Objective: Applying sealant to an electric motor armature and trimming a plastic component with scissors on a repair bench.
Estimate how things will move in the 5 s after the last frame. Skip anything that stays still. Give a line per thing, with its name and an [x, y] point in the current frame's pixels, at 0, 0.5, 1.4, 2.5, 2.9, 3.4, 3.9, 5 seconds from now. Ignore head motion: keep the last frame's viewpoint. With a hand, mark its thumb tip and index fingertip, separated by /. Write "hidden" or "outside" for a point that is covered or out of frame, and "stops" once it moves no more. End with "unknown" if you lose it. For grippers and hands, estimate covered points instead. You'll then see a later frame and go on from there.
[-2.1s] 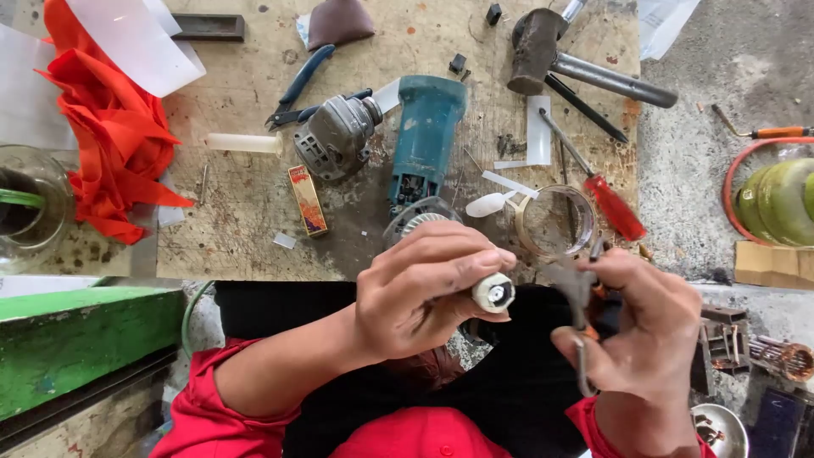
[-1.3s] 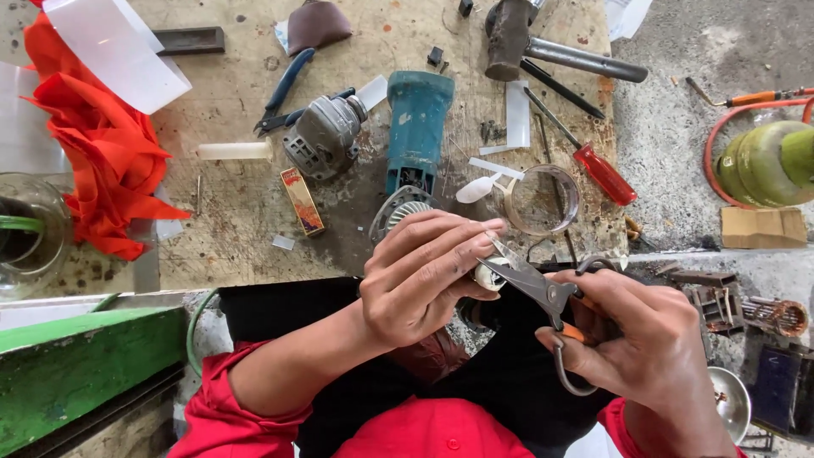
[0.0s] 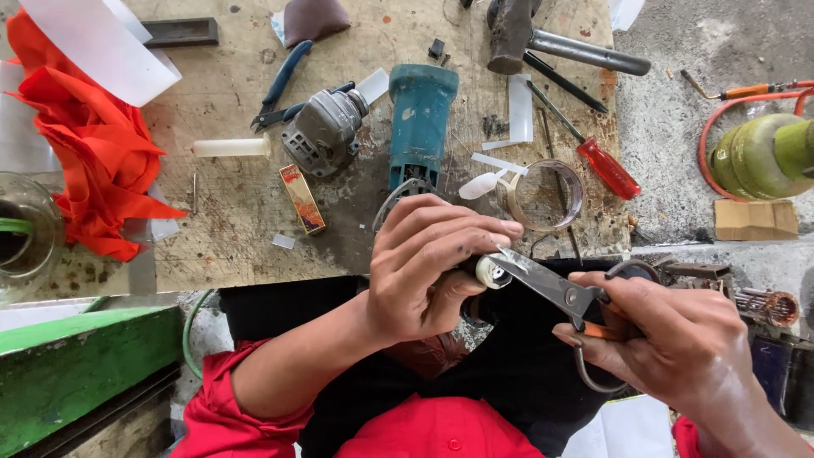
left hand: [482, 283]/[501, 242] [477, 279]/[498, 235] [497, 289]/[486, 248] [472, 283]/[498, 236] [467, 278]/[493, 233] [497, 275]/[480, 241] [484, 277]/[490, 239] [469, 275]/[491, 239]
right hand: [561, 330]/[598, 307] [556, 331]/[576, 280] [554, 328]/[571, 270] [554, 328]/[570, 272] [556, 329]/[579, 278] [557, 327]/[578, 272] stops

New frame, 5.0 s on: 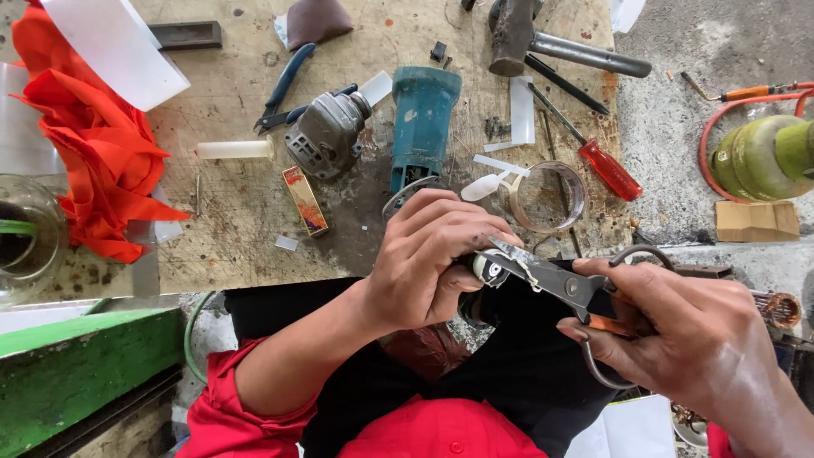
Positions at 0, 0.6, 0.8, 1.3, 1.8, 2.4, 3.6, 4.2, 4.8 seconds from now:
electric motor armature: [481, 263] [476, 268] [475, 271] [477, 273] [474, 267] [486, 269] [493, 276] stops
left hand: [472, 276]/[493, 239] [502, 296]/[470, 242] [498, 292]/[474, 248] [489, 287]/[479, 249] [475, 260]/[485, 248] [486, 271]/[501, 245] [506, 296]/[495, 251] [499, 287]/[502, 252] [488, 270]/[501, 253]
right hand: [567, 324]/[584, 270] [572, 328]/[602, 299] [572, 329]/[592, 283] [573, 341]/[598, 284] [575, 330]/[591, 274] [578, 337]/[595, 277] [583, 338]/[601, 285] [580, 340]/[580, 277] [582, 347]/[581, 280]

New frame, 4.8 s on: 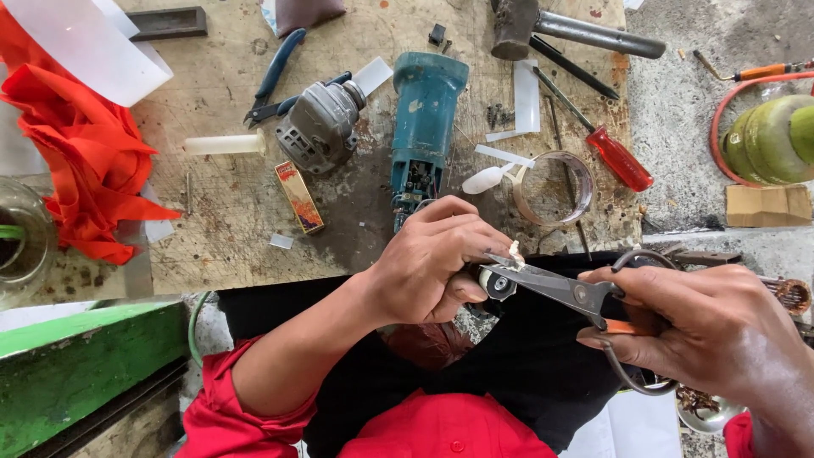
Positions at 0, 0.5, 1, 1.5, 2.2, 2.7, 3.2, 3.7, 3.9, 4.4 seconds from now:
orange-handled metal scissors: [582, 295] [582, 299] [581, 298] [701, 229] [544, 110] [551, 108] stops
electric motor armature: [490, 280] [492, 289] [491, 290] [485, 280] [422, 235] [489, 269] [490, 280] [378, 183] [389, 148] [395, 157]
narrow white plastic strip: [505, 155] [505, 155] [505, 155] [505, 155] [505, 155] [529, 115] [594, 102] [596, 88] [624, 82] [578, 205]
left hand: [488, 273]/[502, 254] [467, 285]/[503, 260] [469, 283]/[507, 260] [462, 269]/[511, 267] [371, 211]/[418, 187] [487, 305]/[519, 252] [525, 336]/[539, 286] [407, 122]/[376, 80] [414, 105]/[390, 70] [541, 236]/[552, 172]
right hand: [588, 349]/[587, 280] [589, 344]/[585, 279] [593, 349]/[590, 282] [661, 254]/[653, 214] [535, 148]/[544, 120] [535, 136]/[534, 124] [586, 114]/[591, 113] [584, 115]/[590, 96] [596, 114]/[619, 97] [579, 213]/[573, 185]

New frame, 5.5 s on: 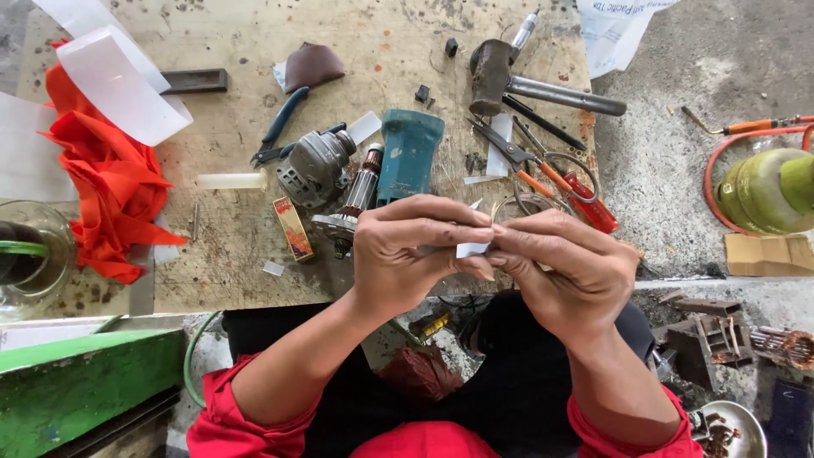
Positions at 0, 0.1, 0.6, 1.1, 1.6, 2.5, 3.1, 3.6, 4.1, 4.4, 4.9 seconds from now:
narrow white plastic strip: [473, 249] [471, 250] [468, 249] [466, 249] [463, 255] [458, 266] [467, 254] [475, 266] [465, 257] [464, 260] [474, 266]
left hand: [489, 268]/[485, 234] [486, 268]/[480, 236] [489, 260]/[483, 235] [488, 252]/[487, 238] [493, 258]/[491, 246] [496, 263]/[485, 257] [483, 270]/[472, 245] [490, 289]/[492, 262] [479, 275]/[472, 248] [479, 277]/[472, 250] [478, 265]/[472, 252]
right hand: [493, 250]/[496, 237] [490, 254]/[492, 236] [486, 247]/[493, 239] [485, 241]/[490, 239] [490, 237]/[494, 243] [482, 240]/[492, 243] [491, 235]/[489, 238] [474, 271]/[479, 267] [474, 251]/[483, 242] [472, 250]/[477, 251] [475, 242]/[478, 244]

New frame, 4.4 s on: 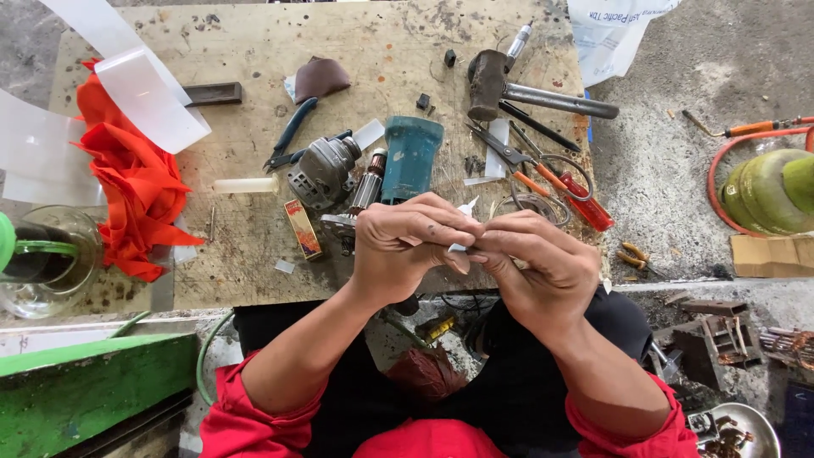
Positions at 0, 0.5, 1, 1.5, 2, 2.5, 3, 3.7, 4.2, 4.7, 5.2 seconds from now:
orange-handled metal scissors: [514, 159] [514, 159] [514, 159] [514, 159] [514, 159] [512, 160] [522, 155] [576, 194] [527, 183] [542, 200] [562, 196]
narrow white plastic strip: [459, 248] [469, 252] [466, 239] [454, 240] [465, 230] [438, 207] [444, 185] [497, 219] [477, 229] [455, 197] [494, 221]
left hand: [475, 265]/[468, 241] [474, 254]/[468, 243] [479, 260]/[474, 230] [451, 257]/[449, 232] [467, 250]/[459, 200] [430, 210]/[445, 184] [444, 210]/[444, 180] [485, 236]/[487, 213] [476, 226]/[483, 218] [467, 219]/[471, 194] [484, 238]/[490, 216]
right hand: [468, 241]/[473, 242] [470, 234]/[473, 236] [472, 242]/[478, 234] [475, 239]/[478, 235] [483, 233]/[495, 224] [532, 178]/[542, 160] [544, 180]/[551, 164] [513, 224]/[530, 197] [495, 236]/[500, 217] [495, 230]/[508, 207] [509, 216]/[531, 203]

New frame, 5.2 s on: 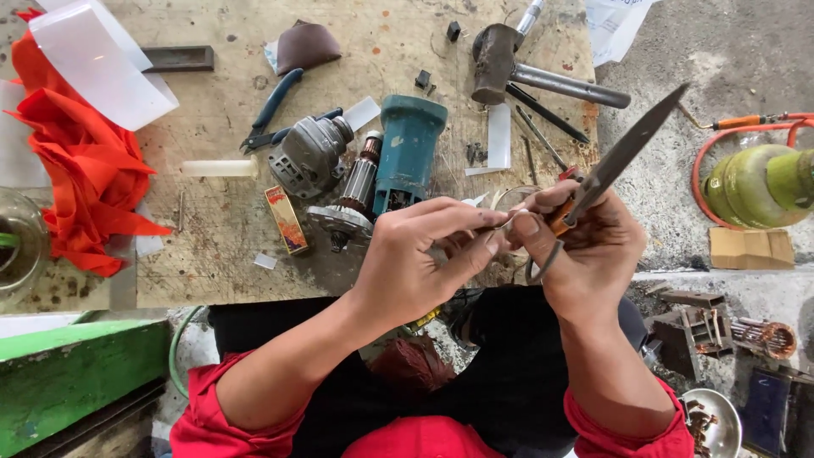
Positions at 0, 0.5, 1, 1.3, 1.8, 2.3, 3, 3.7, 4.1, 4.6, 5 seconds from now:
orange-handled metal scissors: [582, 197] [504, 232] [495, 229] [496, 227] [485, 232] [487, 235] [484, 234] stops
narrow white plastic strip: [506, 223] [462, 181] [455, 179] [454, 177] [454, 178] [452, 177] [452, 181] [455, 178] [453, 175] [456, 179] [458, 181]
left hand: [498, 243]/[504, 218] [453, 205]/[456, 172] [446, 204]/[442, 173] [442, 203]/[441, 172] [446, 207]/[442, 175] [445, 205]/[441, 175] [443, 203]/[442, 177] stops
right hand: [521, 216]/[546, 202] [499, 272]/[489, 253] [490, 269]/[487, 258] [488, 270]/[483, 256] [480, 274]/[470, 259] [480, 271]/[473, 260] [479, 270]/[473, 257] [470, 286]/[467, 255] [475, 273]/[470, 258] stops

